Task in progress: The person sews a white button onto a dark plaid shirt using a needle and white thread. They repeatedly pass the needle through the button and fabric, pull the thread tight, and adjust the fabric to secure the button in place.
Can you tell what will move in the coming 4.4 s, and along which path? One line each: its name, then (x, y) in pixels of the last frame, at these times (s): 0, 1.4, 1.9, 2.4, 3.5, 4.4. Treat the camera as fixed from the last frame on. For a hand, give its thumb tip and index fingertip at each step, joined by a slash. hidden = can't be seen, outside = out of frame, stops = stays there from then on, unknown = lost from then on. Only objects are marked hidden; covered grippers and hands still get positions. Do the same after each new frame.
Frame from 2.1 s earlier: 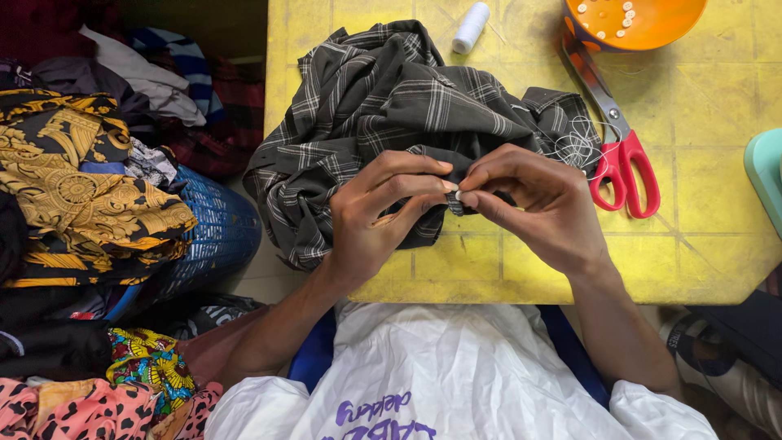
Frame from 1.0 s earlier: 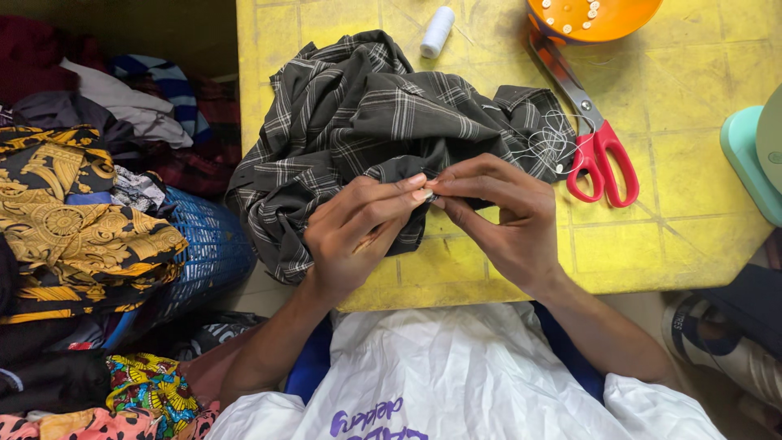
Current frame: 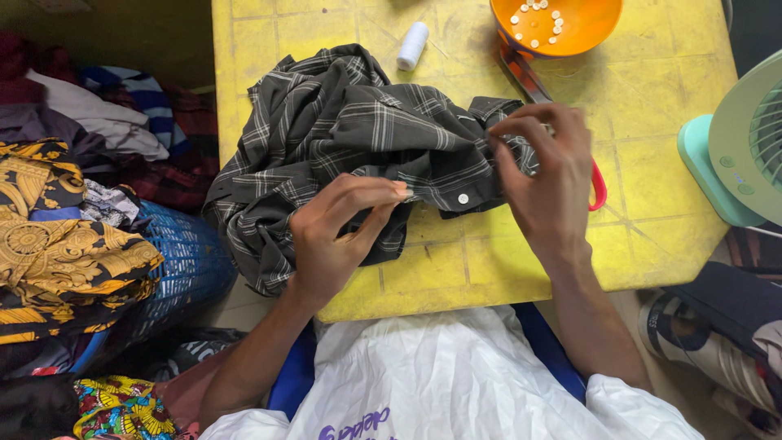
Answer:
small white button: (408, 194) hidden hidden hidden (402, 207) (409, 216)
needle with white thread: (518, 154) (473, 228) (414, 236) (427, 230) (432, 243) (428, 239)
left hand: (396, 199)/(395, 191) (391, 189)/(397, 171) (389, 191)/(397, 173) (406, 217)/(412, 198) (397, 213)/(380, 198) (402, 220)/(391, 212)
right hand: (494, 145)/(497, 133) (426, 350)/(419, 350) (418, 225)/(410, 216) (431, 215)/(425, 206) (420, 226)/(417, 209) (432, 225)/(418, 214)

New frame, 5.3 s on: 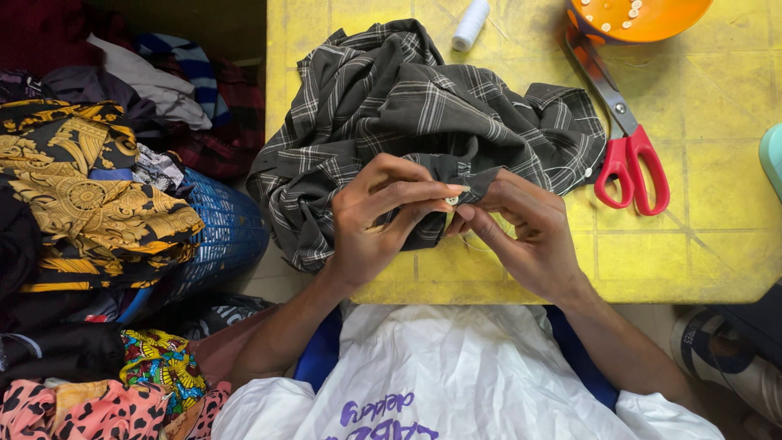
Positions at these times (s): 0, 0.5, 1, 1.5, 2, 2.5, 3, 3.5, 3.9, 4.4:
dark plaid shirt: (412, 138) (412, 138) (408, 133) (404, 123) (406, 137) (406, 139) (404, 139) (407, 140) (407, 145) (406, 146)
small white button: (452, 199) (458, 190) (465, 188) (476, 181) (461, 194) (467, 198) hidden hidden hidden hidden
needle with white thread: (466, 230) (470, 207) (482, 209) (476, 198) (475, 204) (490, 213) (491, 219) (495, 216) (478, 215) (490, 251)
left hand: (442, 204)/(447, 184) (449, 198)/(456, 174) (452, 193)/(456, 172) (464, 212)/(466, 170) (464, 215)/(461, 183) (453, 200)/(462, 186) (471, 238)/(477, 194) (460, 209)/(466, 189) (451, 210)/(454, 191) (446, 198)/(454, 180)
right hand: (462, 213)/(455, 202) (478, 209)/(513, 184) (493, 193)/(499, 179) (519, 183)/(525, 174) (517, 189)/(522, 181) (573, 190)/(565, 185) (580, 172)/(567, 166) (633, 176)/(616, 179) (471, 225)/(474, 194) (579, 319)/(553, 311)

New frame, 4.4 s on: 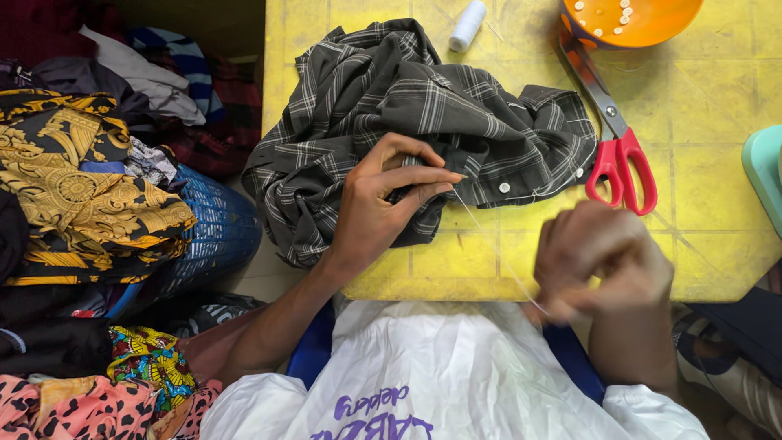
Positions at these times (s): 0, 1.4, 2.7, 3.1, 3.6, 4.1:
dark plaid shirt: (407, 137) (406, 126) (406, 120) (407, 122) (408, 124) (408, 129)
needle with white thread: (491, 244) (442, 253) (444, 248) (445, 248) (442, 240) (467, 223)
right hand: (581, 313)/(554, 304) (451, 208)/(452, 189) (455, 205)/(462, 197) (446, 251)/(453, 241) (447, 262)/(447, 253) (458, 249)/(471, 240)

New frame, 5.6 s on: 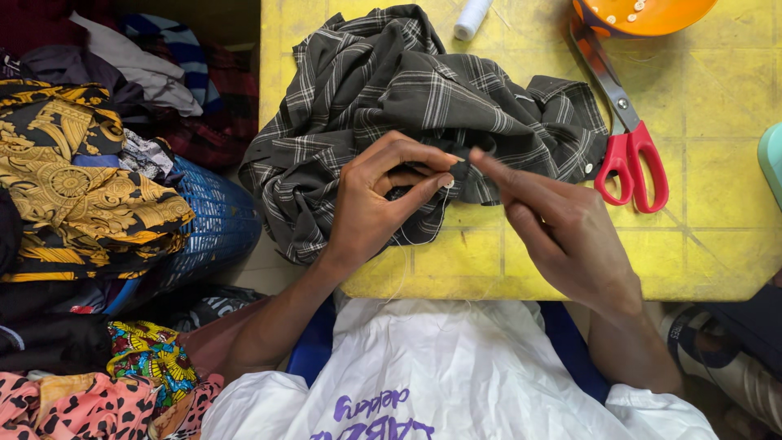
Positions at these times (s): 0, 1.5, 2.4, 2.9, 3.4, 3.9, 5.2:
needle with white thread: (464, 214) (461, 227) (477, 255) (486, 247) (487, 245) (470, 233) (466, 195)
left hand: (445, 180)/(449, 159) (447, 191)/(465, 177) (467, 240)/(470, 206) (461, 216)/(459, 193) (462, 209)/(458, 184) (456, 195)/(446, 165) (455, 188)/(436, 148)
right hand: (507, 202)/(483, 154) (483, 200)/(479, 175) (509, 207)/(490, 212) (492, 216)/(476, 196) (490, 204)/(494, 173) (464, 213)/(455, 193) (469, 206)/(475, 185)

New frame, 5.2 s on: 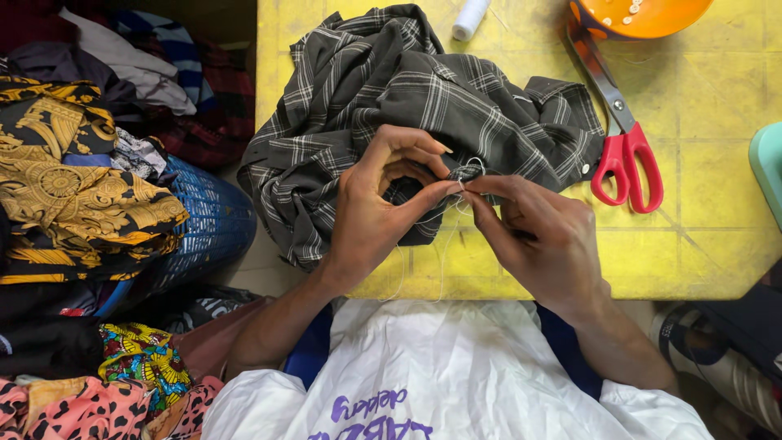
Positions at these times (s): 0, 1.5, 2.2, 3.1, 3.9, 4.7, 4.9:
needle with white thread: (466, 196) (466, 198) (453, 208) (439, 232) (450, 257) (476, 213) (479, 207)
left hand: (454, 188)/(435, 148) (448, 180)/(435, 159) (446, 178)/(437, 159) (447, 180)/(433, 159) (439, 182)/(445, 172) (444, 184)/(442, 172) (456, 193)/(464, 171)
right hand: (469, 206)/(475, 185) (456, 252)/(474, 240) (444, 313)/(435, 295) (444, 265)/(457, 254) (447, 316)/(443, 307) (489, 207)/(484, 170) (498, 200)/(493, 169)

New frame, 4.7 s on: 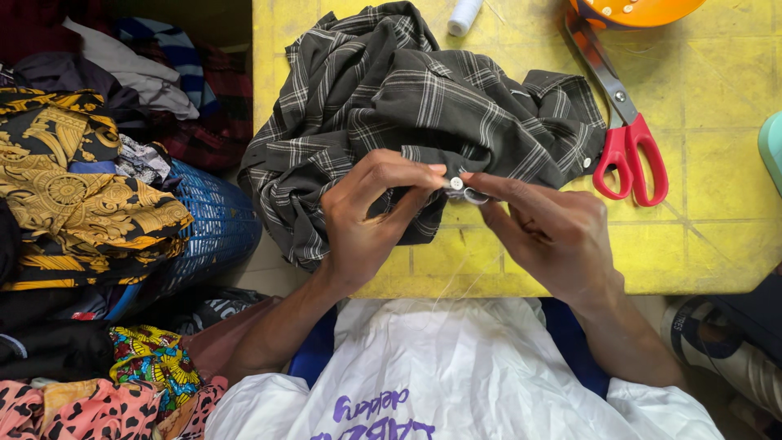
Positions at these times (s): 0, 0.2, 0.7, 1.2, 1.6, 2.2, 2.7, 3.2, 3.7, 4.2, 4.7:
small white button: (456, 183) (460, 185) hidden hidden hidden hidden (470, 197) (467, 207) (471, 211) (467, 203) (464, 199)
needle with white thread: (469, 214) (472, 207) (476, 192) (477, 181) (471, 196) (465, 208) (453, 242) (454, 247) (455, 247) (455, 246) (459, 242)
left hand: (436, 186)/(433, 174) (448, 194)/(455, 173) (443, 182)/(455, 159) (437, 175)/(448, 156) (440, 178)/(450, 161) (447, 188)/(456, 171) (459, 209)/(465, 185) (453, 210)/(466, 188) (453, 211)/(472, 195) (454, 206)/(468, 185) (452, 197)/(462, 183)
right hand: (483, 207)/(476, 171) (491, 200)/(485, 169) (499, 198)/(498, 160) (508, 231)/(485, 196) (474, 211)/(472, 257) (469, 206)/(463, 251) (469, 228)/(459, 225) (472, 236)/(458, 229) (475, 236)/(467, 231) (513, 314)/(516, 286) (535, 384)/(514, 372)

